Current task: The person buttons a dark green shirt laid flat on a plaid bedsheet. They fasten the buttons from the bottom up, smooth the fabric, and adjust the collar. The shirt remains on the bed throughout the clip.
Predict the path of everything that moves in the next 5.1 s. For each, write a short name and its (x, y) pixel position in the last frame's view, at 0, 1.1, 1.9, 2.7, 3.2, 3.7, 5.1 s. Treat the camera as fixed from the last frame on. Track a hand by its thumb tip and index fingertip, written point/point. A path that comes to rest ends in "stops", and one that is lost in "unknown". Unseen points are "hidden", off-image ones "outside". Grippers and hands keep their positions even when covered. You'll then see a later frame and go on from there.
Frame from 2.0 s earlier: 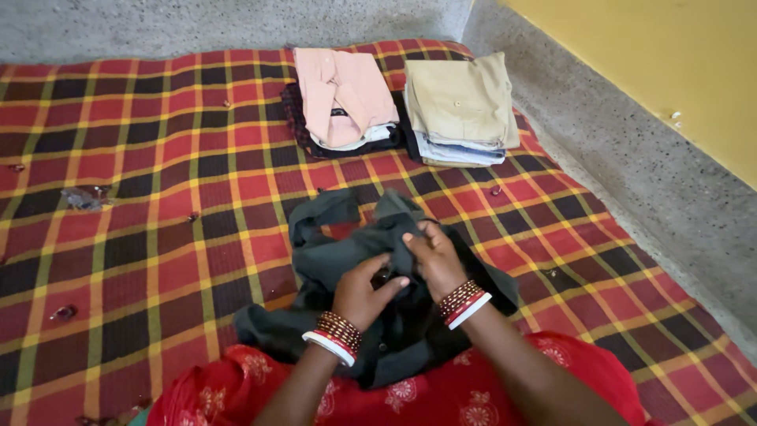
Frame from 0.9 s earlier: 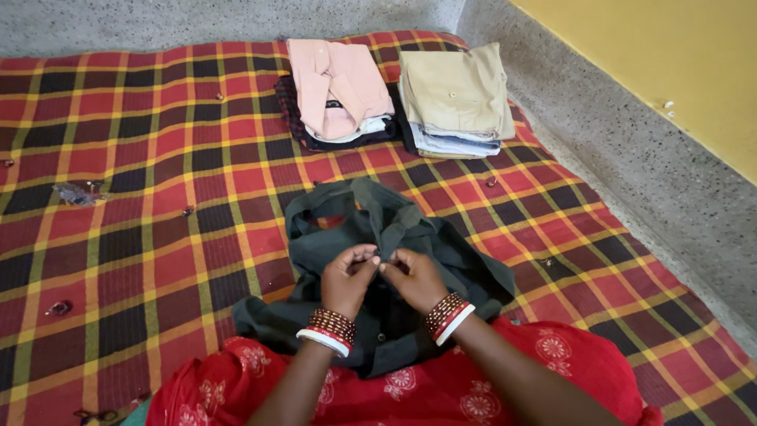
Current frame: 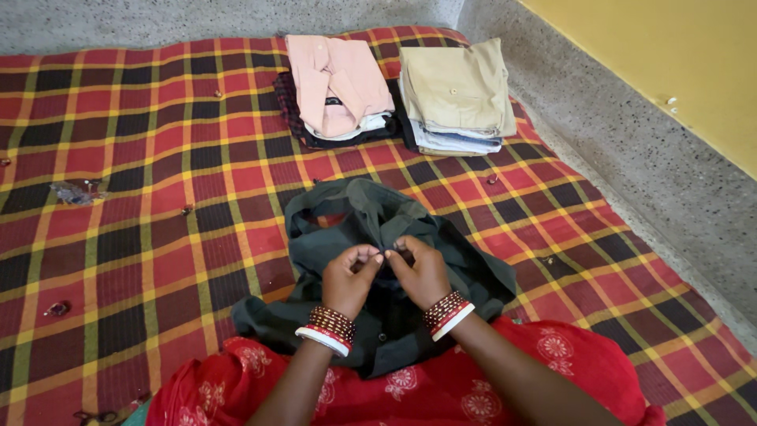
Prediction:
left hand: (379, 257)/(378, 255) (381, 255)/(381, 258) (377, 252)/(374, 248) (384, 254)/(379, 245) (373, 251)/(371, 248) (378, 254)/(373, 249) (378, 291)/(362, 255)
right hand: (388, 253)/(394, 250) (392, 251)/(398, 246) (394, 253)/(391, 253) (392, 252)/(391, 254) (385, 259)/(387, 253) (384, 258)/(390, 257) (428, 223)/(418, 215)

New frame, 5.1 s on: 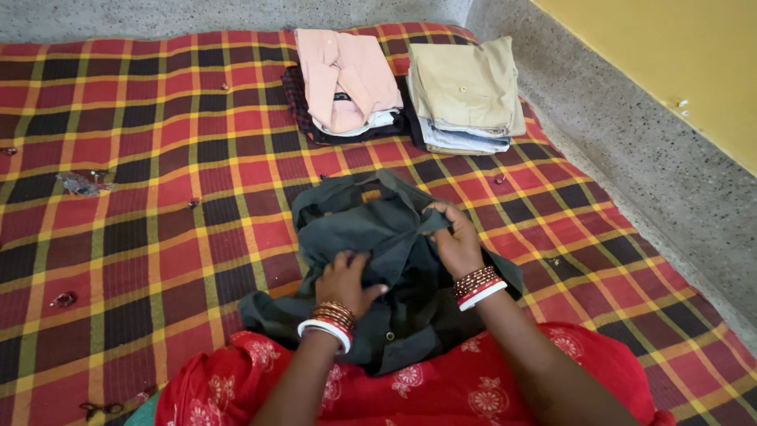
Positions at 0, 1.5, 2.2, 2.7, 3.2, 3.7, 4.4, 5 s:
left hand: (382, 289)/(366, 252) (384, 253)/(380, 242) (381, 249)/(379, 243) (385, 252)/(381, 246) (384, 253)/(381, 247) (384, 251)/(381, 244) (388, 256)/(385, 250) (388, 259)/(384, 255)
right hand: (433, 222)/(423, 213) (383, 279)/(383, 272) (409, 260)/(421, 250) (423, 253)/(423, 248) (414, 252)/(423, 249) (421, 250)/(424, 240) (399, 256)/(403, 249) (397, 256)/(401, 251)

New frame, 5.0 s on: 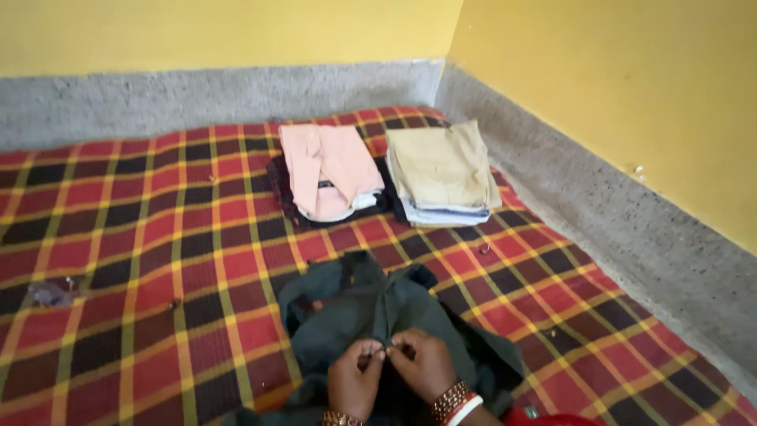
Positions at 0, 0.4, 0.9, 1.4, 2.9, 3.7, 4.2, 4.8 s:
dark green button-up shirt: (384, 348) (387, 350) (384, 365) (381, 365) (386, 365) stops
right hand: (390, 348)/(395, 342) (394, 344)/(396, 338) (394, 346)/(391, 342) (386, 350)/(394, 344) (439, 302)/(431, 289) (392, 351)/(400, 344) (426, 327)/(417, 324) (400, 365)/(415, 353)

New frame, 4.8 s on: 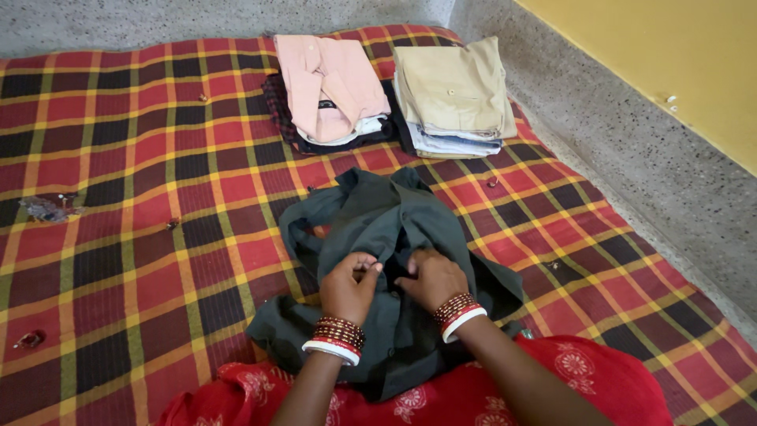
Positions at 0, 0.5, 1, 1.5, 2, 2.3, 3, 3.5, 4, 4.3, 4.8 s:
left hand: (379, 264)/(372, 262) (380, 264)/(374, 261) (381, 265)/(374, 261) (380, 265)/(374, 260) (381, 264)/(375, 259) (380, 264)/(374, 259) (369, 250)/(363, 247) (351, 231)/(348, 226) (399, 267)/(396, 260) (396, 264)/(393, 260) (393, 263)/(391, 259)
right hand: (401, 283)/(416, 273) (423, 260)/(421, 253) (413, 256)/(417, 250) (421, 257)/(423, 265) (411, 265)/(411, 271) (398, 292)/(405, 272) (428, 250)/(411, 241) (443, 225)/(438, 233) (423, 259)/(429, 251) (409, 270)/(415, 262) (404, 264)/(407, 257)

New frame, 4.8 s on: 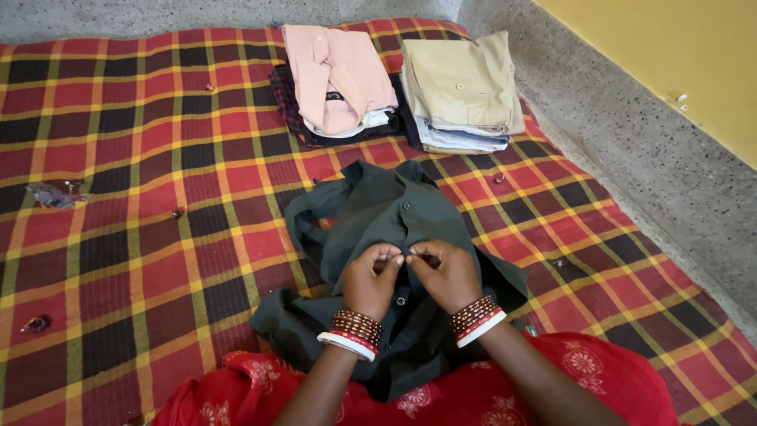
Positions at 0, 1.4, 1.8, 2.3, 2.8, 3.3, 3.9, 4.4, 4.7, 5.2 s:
dark green button-up shirt: (394, 276) (392, 276) (393, 275) (394, 275) (393, 279) (399, 265) (373, 244) (378, 244) (376, 245) (376, 254)
left hand: (399, 258)/(397, 254) (395, 252)/(391, 250) (391, 249)/(388, 249) (390, 254)/(387, 253) (359, 239)/(343, 228) (318, 210)/(311, 220) (365, 270)/(344, 228) (344, 313)/(339, 268) (344, 306)/(342, 282) (354, 329)/(347, 326)
right hand: (410, 259)/(413, 252) (402, 263)/(406, 262) (402, 263)/(402, 259) (402, 263)/(409, 258) (453, 219)/(462, 205) (494, 187)/(493, 180) (392, 255)/(389, 255) (401, 286)/(384, 265) (398, 301)/(381, 294) (413, 312)/(415, 312)

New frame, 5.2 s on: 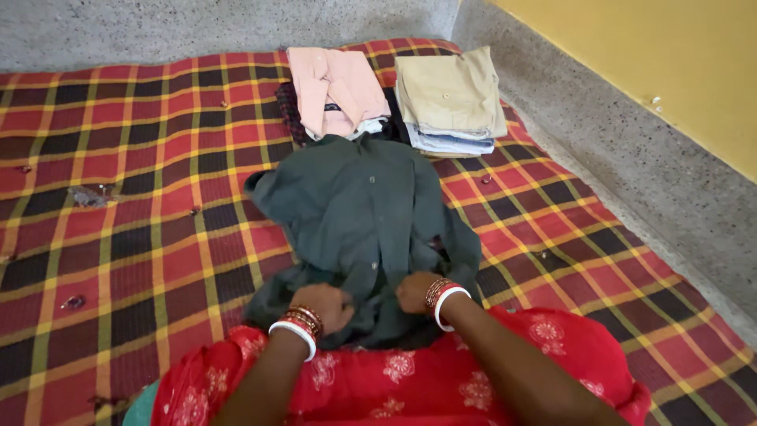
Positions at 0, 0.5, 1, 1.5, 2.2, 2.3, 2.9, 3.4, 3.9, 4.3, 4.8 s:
left hand: (349, 309)/(343, 308) (378, 280)/(378, 273) (368, 286)/(367, 284) (373, 273)/(370, 269) (374, 274)/(373, 270) (374, 276)/(373, 272) (372, 268)/(370, 264) (370, 264)/(369, 259) (373, 262)/(372, 258) (371, 259)/(368, 254) (369, 256)/(367, 256)
right hand: (406, 298)/(409, 300) (392, 269)/(392, 271) (393, 285)/(396, 282) (381, 278)/(387, 273) (386, 267)/(388, 259) (384, 268)/(387, 260) (380, 266)/(383, 257) (386, 260)/(386, 258) (381, 258)/(383, 254) (382, 258)/(381, 260) (378, 262)/(382, 261)

